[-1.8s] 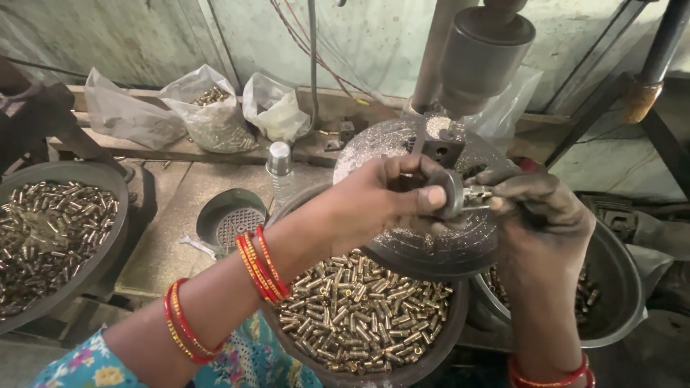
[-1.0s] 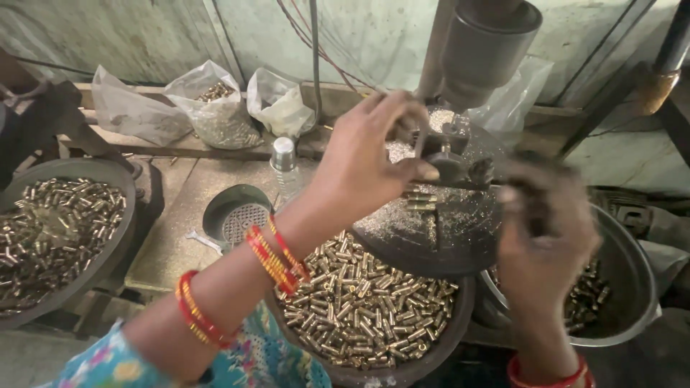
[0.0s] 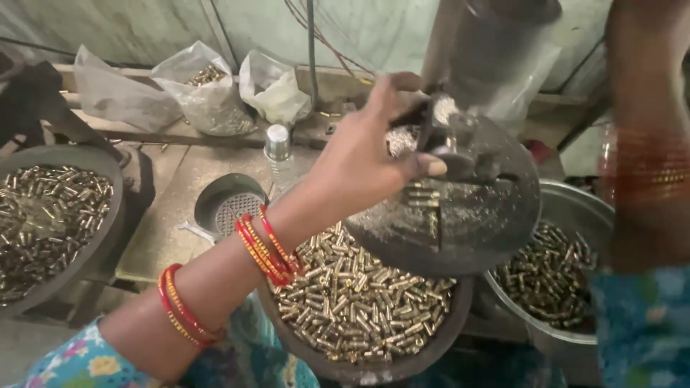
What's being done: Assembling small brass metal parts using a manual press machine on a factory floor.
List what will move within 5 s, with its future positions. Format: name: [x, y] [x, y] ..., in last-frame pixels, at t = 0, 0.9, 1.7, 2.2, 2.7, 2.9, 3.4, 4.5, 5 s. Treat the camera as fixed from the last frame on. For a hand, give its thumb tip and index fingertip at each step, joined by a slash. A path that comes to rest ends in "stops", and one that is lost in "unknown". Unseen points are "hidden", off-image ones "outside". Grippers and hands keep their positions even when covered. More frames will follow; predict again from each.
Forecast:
round steel jig: [453, 164] [446, 160] [413, 157] [433, 163] [449, 176] [440, 170] [449, 179] [436, 151] [442, 155]
small bunch of brass pins: hidden hidden hidden [560, 176] [482, 175] [469, 177] [477, 183] [436, 133] [440, 136]
left hand: [436, 164]/[408, 93] [461, 172]/[465, 157] [416, 167]/[422, 137] [435, 172]/[446, 148] [445, 182]/[455, 169] [430, 155]/[442, 162] [439, 161]/[451, 179] [433, 157]/[413, 69] [440, 160]/[419, 74]
right hand: [661, 17]/[677, 9] [474, 230]/[467, 227] [478, 243]/[473, 225] [568, 185]/[581, 171] [491, 179]/[504, 165] [487, 179]/[495, 179] [491, 179]/[511, 163] [538, 164]/[575, 136] unknown

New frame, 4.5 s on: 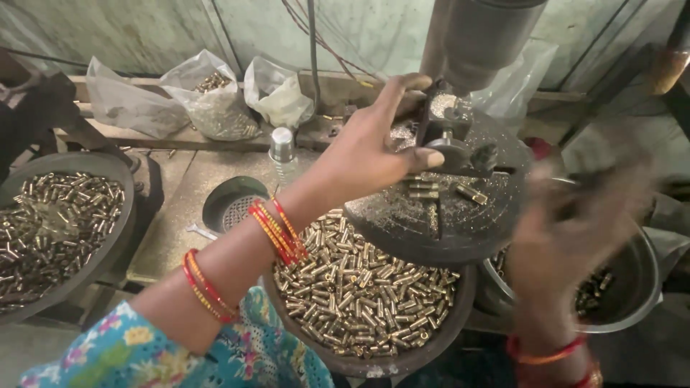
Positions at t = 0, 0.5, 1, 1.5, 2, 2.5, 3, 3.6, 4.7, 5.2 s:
round steel jig: [447, 154] [454, 157] [452, 155] [455, 157] [446, 183] [422, 169] [438, 174] [446, 179] [449, 159] [461, 183]
small bunch of brass pins: hidden hidden hidden hidden hidden [556, 187] [483, 176] [472, 184] [449, 141] [460, 163]
left hand: [445, 160]/[424, 75] [453, 163]/[429, 80] [434, 153]/[416, 93] [460, 168]/[463, 137] [451, 196]/[458, 171] [428, 178]/[437, 159] [437, 180]/[449, 163] [438, 184]/[447, 173] [446, 163]/[428, 79] [452, 184]/[434, 104]

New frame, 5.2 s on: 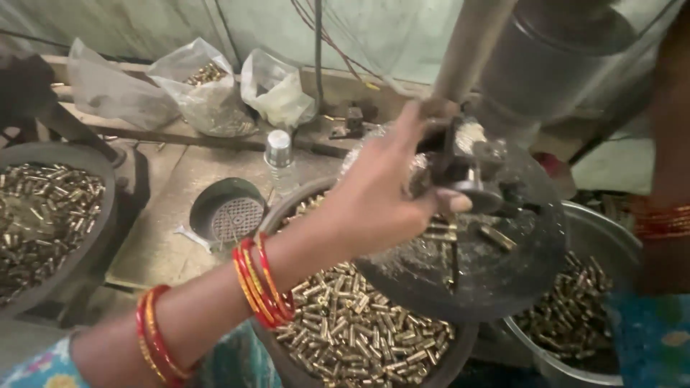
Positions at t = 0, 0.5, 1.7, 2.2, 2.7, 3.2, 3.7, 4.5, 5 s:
round steel jig: [474, 195] [481, 175] [440, 173] [451, 168] [483, 182] [484, 203] [477, 199] [479, 168] [479, 175]
small bunch of brass pins: [474, 175] [482, 155] hidden hidden hidden hidden hidden hidden hidden
small bunch of brass pins: hidden hidden hidden [586, 204] [527, 198] [515, 199] [505, 190] [489, 169] [478, 156]
left hand: [464, 195]/[451, 109] [463, 174]/[445, 106] [446, 182]/[455, 154] [457, 183]/[456, 140] [480, 190]/[495, 159] [481, 212]/[493, 187] [471, 204]/[475, 184] [460, 164]/[476, 122] [458, 171]/[454, 93]

